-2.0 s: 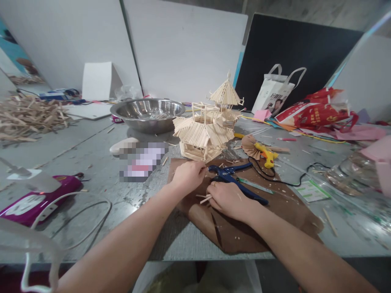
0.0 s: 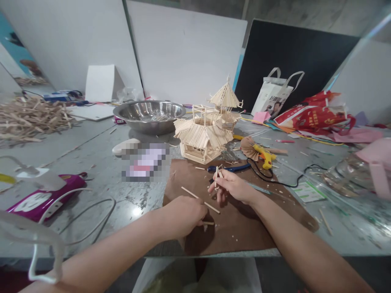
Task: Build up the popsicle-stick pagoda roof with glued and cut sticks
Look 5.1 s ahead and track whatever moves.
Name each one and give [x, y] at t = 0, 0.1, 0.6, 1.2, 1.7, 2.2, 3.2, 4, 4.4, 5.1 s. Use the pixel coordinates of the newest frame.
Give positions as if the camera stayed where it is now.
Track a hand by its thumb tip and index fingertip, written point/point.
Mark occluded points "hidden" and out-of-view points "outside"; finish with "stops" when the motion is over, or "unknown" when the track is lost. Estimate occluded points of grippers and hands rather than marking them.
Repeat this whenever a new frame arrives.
long thin wooden stick: [200, 199] [200, 199] [200, 199] [200, 199] [200, 199] [200, 199] [200, 199] [200, 199] [200, 199] [200, 189]
bunch of short wooden sticks: [218, 175] [219, 174] [220, 169] [218, 170] [218, 174] [216, 176] [215, 176] [217, 174] [216, 176] [212, 193]
left hand: [201, 224]/[198, 223] [199, 221]/[196, 224] [218, 172]/[215, 176] [218, 178]/[214, 185] [220, 190]/[217, 161] [218, 191]/[217, 165] [217, 189]/[220, 165] [213, 174]/[217, 167] [214, 174]/[215, 175] [194, 167]/[192, 167]
right hand: [214, 179]/[216, 181] [216, 175]/[217, 177] [220, 166]/[218, 169] [215, 172]/[212, 174] [218, 171]/[215, 171] [212, 176]/[207, 173] [212, 176]/[206, 173] [212, 175]/[208, 173] [212, 177]/[210, 178] [213, 194]/[215, 194]

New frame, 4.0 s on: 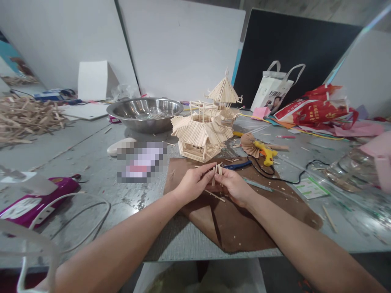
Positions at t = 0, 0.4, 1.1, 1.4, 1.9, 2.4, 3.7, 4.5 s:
long thin wooden stick: [213, 195] [213, 195] [200, 189] [206, 169] [212, 170] [196, 168] [203, 177] [203, 176]
bunch of short wooden sticks: [217, 173] [216, 174] [212, 192] [219, 175] [214, 175] [208, 174] [210, 184] [211, 183]
left hand: [213, 173]/[217, 165] [214, 173]/[215, 174] [193, 166]/[191, 166] [193, 155]/[191, 161] [221, 179]/[226, 172] [208, 164]/[211, 170] [217, 180]/[221, 178] [217, 179]/[222, 178]
right hand: [212, 174]/[207, 172] [212, 176]/[210, 177] [213, 193]/[216, 193] [215, 177]/[221, 182] [207, 186]/[204, 189] [207, 185]/[207, 182] [209, 199]/[205, 172] [210, 198]/[205, 170]

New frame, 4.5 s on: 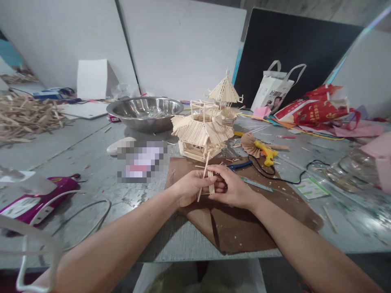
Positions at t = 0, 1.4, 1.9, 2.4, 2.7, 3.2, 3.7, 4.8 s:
blue-handled cutting pliers: [235, 168] [235, 168] [235, 168] [235, 168] [235, 168] [232, 177] [232, 178] [223, 166]
long thin wooden stick: [204, 176] [245, 161] [224, 176] [223, 179] [222, 179] [207, 160] [205, 154] [201, 153]
bunch of short wooden sticks: [211, 183] [216, 196] [214, 191] [216, 194] [216, 194] [205, 177] [201, 168] hidden
left hand: [218, 179]/[222, 178] [227, 194]/[227, 197] [224, 188]/[227, 191] [227, 191]/[228, 195] [228, 193]/[229, 195] [213, 171]/[213, 175] [206, 168]/[206, 176] [197, 163]/[197, 168]
right hand: [210, 198]/[206, 170] [252, 147]/[248, 153] [224, 164]/[225, 170] [221, 168]/[223, 172] [221, 168]/[222, 172] [230, 174]/[228, 159] [239, 191]/[232, 165] [228, 177]/[227, 162]

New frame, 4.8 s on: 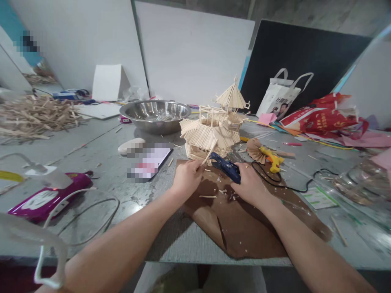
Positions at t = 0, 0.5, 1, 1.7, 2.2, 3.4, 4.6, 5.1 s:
long thin wooden stick: [208, 155] [215, 159] [217, 158] [218, 155] [221, 156] [218, 155] [222, 160] [223, 158]
left hand: [204, 166]/[203, 170] [204, 170]/[204, 177] [207, 170]/[205, 179] [208, 168]/[207, 176] [211, 168]/[208, 178] [210, 166]/[204, 175] [212, 172]/[212, 177] [213, 171]/[211, 178]
right hand: [234, 181]/[233, 166] [232, 183]/[231, 168] [229, 183]/[231, 172] [230, 184]/[231, 179] [232, 184]/[231, 173] [229, 185]/[229, 177] [231, 188]/[227, 176] [232, 188]/[231, 182]

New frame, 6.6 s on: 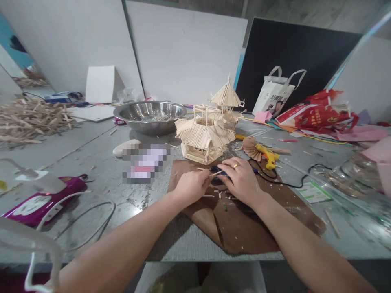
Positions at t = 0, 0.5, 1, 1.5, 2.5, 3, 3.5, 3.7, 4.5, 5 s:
blue-handled cutting pliers: [226, 175] [242, 173] stops
bunch of short wooden sticks: hidden hidden hidden [205, 183] [204, 183] [205, 183] [205, 183] [192, 178] [197, 186] [200, 191]
short wooden stick: [207, 195] [207, 195] [207, 195] [207, 195] [207, 195] [207, 195] [207, 195] [207, 195] [206, 194] [206, 186]
pair of cut wooden sticks: hidden hidden hidden [221, 169] [214, 172] [214, 174] [215, 174] [217, 170] [216, 171] [226, 162]
left hand: [211, 178]/[207, 182] [212, 181]/[208, 184] [212, 182]/[208, 184] [212, 171]/[215, 174] [211, 171]/[211, 171] [214, 170]/[212, 170] [215, 172]/[216, 171] [203, 165]/[206, 163] [209, 198]/[207, 199] [214, 177]/[214, 183]
right hand: [221, 176]/[219, 169] [220, 178]/[225, 182] [220, 180]/[224, 183] [224, 171]/[222, 169] [219, 178]/[217, 175] [216, 179]/[213, 177] [216, 179]/[215, 181] [218, 176]/[219, 179] [218, 178]/[218, 181] [226, 169]/[224, 171]

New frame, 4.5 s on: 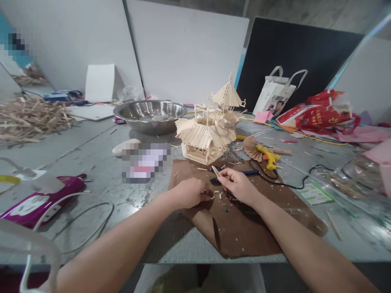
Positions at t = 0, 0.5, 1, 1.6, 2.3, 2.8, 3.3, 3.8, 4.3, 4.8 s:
bunch of short wooden sticks: [197, 186] [200, 191] [203, 191] [204, 192] [204, 192] [204, 192] [204, 193] [203, 193] hidden hidden
short wooden stick: [206, 195] [206, 187] [213, 186] [214, 187] [209, 187] hidden hidden hidden hidden hidden
pair of cut wooden sticks: [216, 172] [227, 163] [223, 165] [222, 165] [220, 168] [218, 170] [217, 171] [217, 172] [216, 172] [214, 175]
left hand: [210, 199]/[207, 199] [215, 177]/[215, 184] [218, 186]/[220, 180] [218, 185]/[223, 178] [216, 188]/[218, 168] [216, 188]/[217, 164] [219, 193]/[227, 169] [212, 192]/[219, 163] [209, 187]/[217, 159] [211, 186]/[220, 162]
right hand: [219, 179]/[219, 181] [227, 170]/[225, 171] [224, 172]/[222, 174] [223, 172]/[222, 174] [221, 174]/[219, 177] [220, 177]/[218, 180] [219, 179]/[216, 181] [219, 178]/[215, 180] [218, 180]/[214, 182] [217, 182]/[214, 184]

